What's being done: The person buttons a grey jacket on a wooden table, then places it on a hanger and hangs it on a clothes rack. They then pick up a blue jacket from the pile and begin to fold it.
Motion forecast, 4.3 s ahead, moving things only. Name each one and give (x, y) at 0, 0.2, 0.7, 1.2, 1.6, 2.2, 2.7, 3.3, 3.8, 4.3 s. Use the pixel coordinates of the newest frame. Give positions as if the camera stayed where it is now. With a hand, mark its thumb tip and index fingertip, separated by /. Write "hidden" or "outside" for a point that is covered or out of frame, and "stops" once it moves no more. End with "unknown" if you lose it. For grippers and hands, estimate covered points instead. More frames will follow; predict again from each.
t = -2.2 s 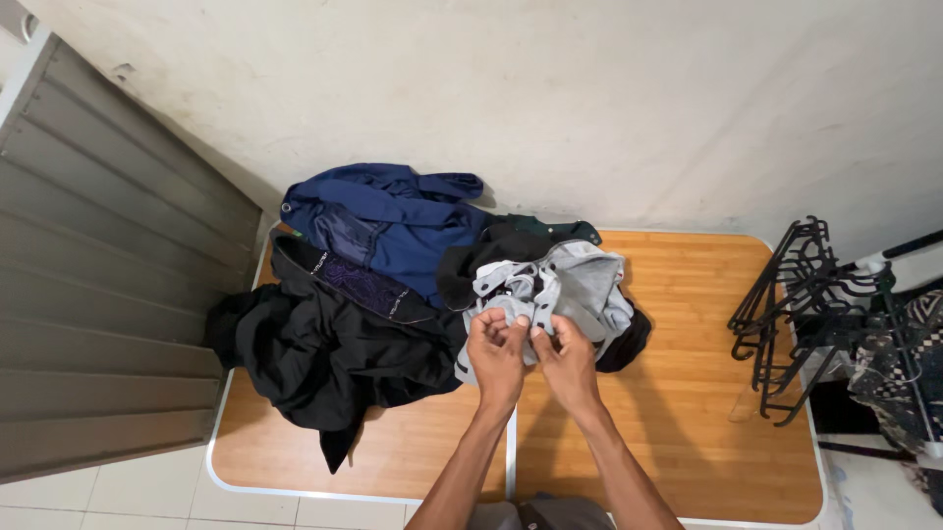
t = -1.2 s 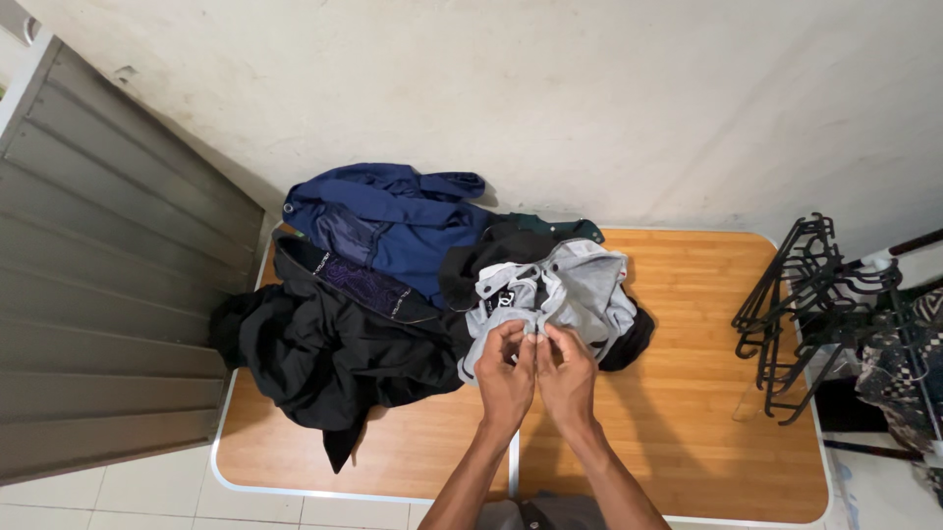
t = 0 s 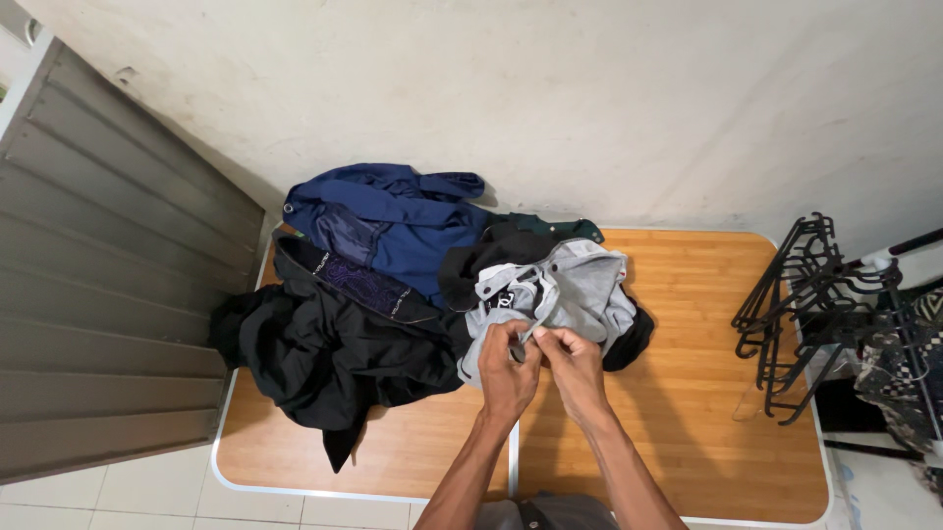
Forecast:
left hand: (534, 339)/(525, 328) (538, 350)/(529, 335) (528, 340)/(531, 342) (521, 327)/(522, 322) (524, 333)/(527, 333) (526, 333)/(530, 329) (536, 324)/(529, 328) (529, 327)/(524, 328) (529, 341)/(522, 369) (524, 335)/(513, 345)
right hand: (540, 331)/(532, 339) (542, 325)/(540, 326) (549, 323)/(549, 323) (542, 329)/(544, 329) (539, 333)/(540, 326) (538, 332)/(541, 325) (542, 328)/(539, 321) (539, 331)/(534, 329) (553, 318)/(553, 323) (549, 327)/(546, 325)

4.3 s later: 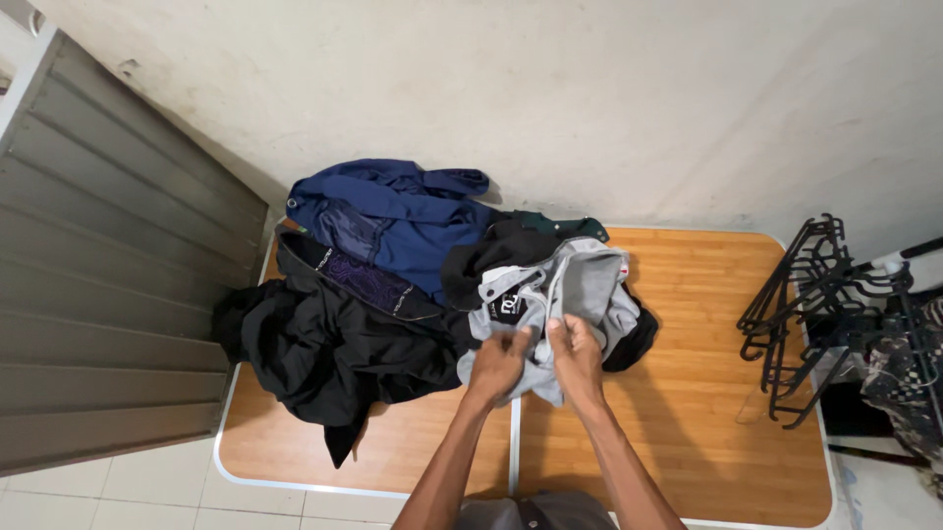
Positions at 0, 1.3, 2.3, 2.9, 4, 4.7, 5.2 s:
left hand: (527, 330)/(516, 340) (524, 332)/(521, 315) (533, 331)/(529, 321) (534, 325)/(531, 315) (537, 321)/(538, 302) (542, 309)/(537, 294) (535, 301)/(536, 300)
right hand: (551, 323)/(549, 321) (531, 335)/(532, 328) (545, 331)/(549, 323) (546, 335)/(543, 326) (550, 323)/(552, 312) stops

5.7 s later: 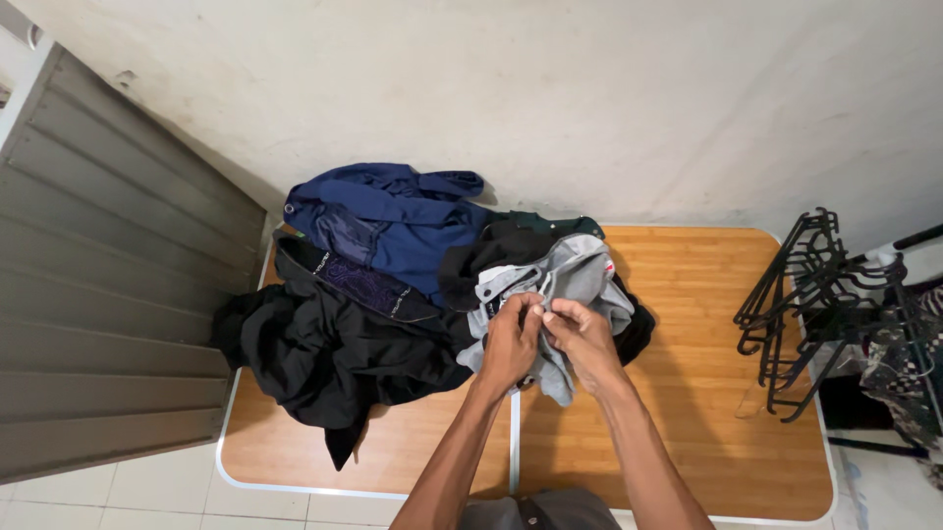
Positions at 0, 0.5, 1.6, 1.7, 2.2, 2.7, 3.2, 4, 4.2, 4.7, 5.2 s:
grey and black button-up jacket: (550, 300) (548, 304) (546, 305) (546, 307) (545, 308) (544, 311) (546, 314) (544, 320) stops
left hand: (537, 305)/(537, 298) (538, 316)/(532, 301) (528, 322)/(531, 335) (529, 324)/(530, 334) (535, 314)/(524, 315) (530, 314)/(532, 318) (540, 324)/(536, 311) (528, 316)/(534, 314) (538, 319)/(540, 311) (538, 321)/(536, 311) (533, 322)/(527, 311)

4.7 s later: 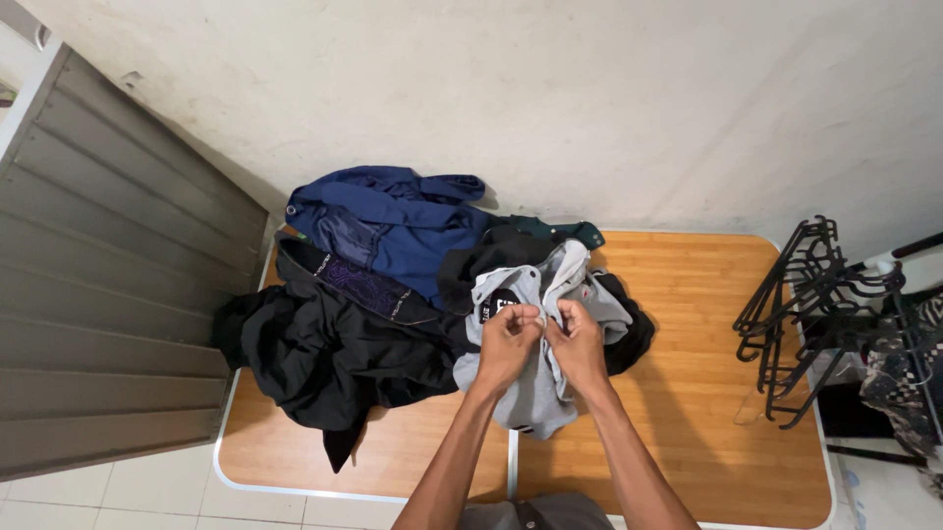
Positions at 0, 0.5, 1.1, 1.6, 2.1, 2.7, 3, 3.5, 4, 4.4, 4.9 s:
right hand: (545, 320)/(552, 307) (543, 323)/(549, 308) (543, 324)/(552, 309) (548, 317)/(556, 302) (547, 325)/(550, 315) (552, 324)/(553, 311) (551, 323)/(552, 312) (556, 325)/(546, 321) (548, 328)/(547, 318) (554, 302)/(559, 299) (551, 315)/(553, 310)

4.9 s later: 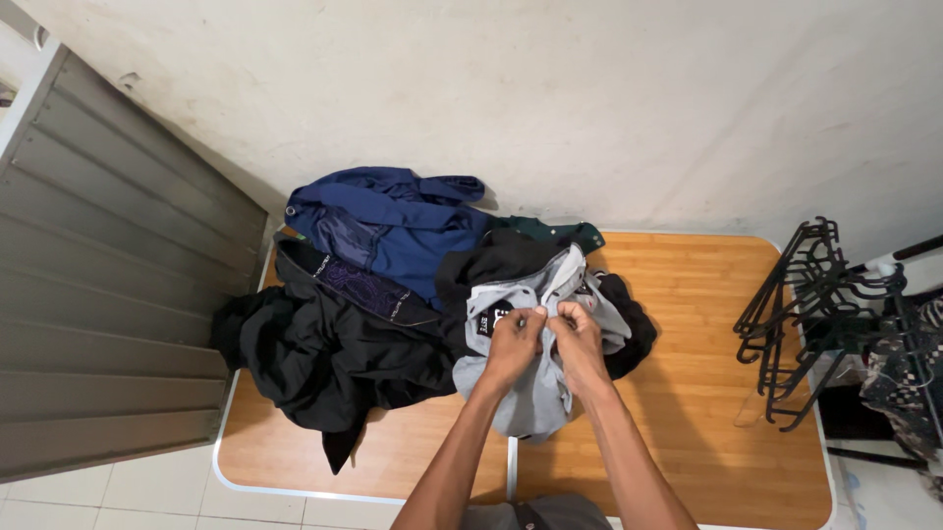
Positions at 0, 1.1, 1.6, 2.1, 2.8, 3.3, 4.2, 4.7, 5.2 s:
left hand: (542, 314)/(541, 323) (533, 307)/(526, 300) (534, 312)/(536, 306) (545, 313)/(531, 306) (538, 312)/(539, 310) (534, 315)/(527, 305) stops

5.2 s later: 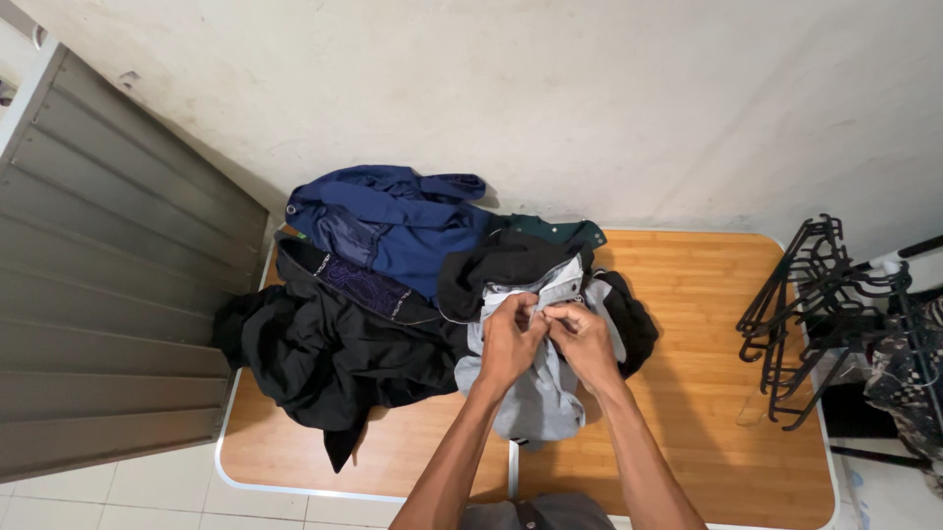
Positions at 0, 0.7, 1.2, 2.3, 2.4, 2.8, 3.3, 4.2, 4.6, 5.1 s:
left hand: (542, 315)/(534, 301) (536, 319)/(534, 303) (544, 324)/(537, 303) (504, 306)/(472, 285) (504, 306)/(477, 283) (523, 303)/(510, 276) (531, 301)/(530, 291) (543, 295)/(537, 288) stops
right hand: (547, 321)/(542, 313) (547, 321)/(543, 312) (555, 305)/(545, 303) (571, 311)/(563, 298) (566, 312)/(559, 305) (569, 310)/(567, 301) (564, 309)/(552, 305) (552, 304)/(549, 296) (553, 307)/(544, 304) (554, 303)/(556, 324)

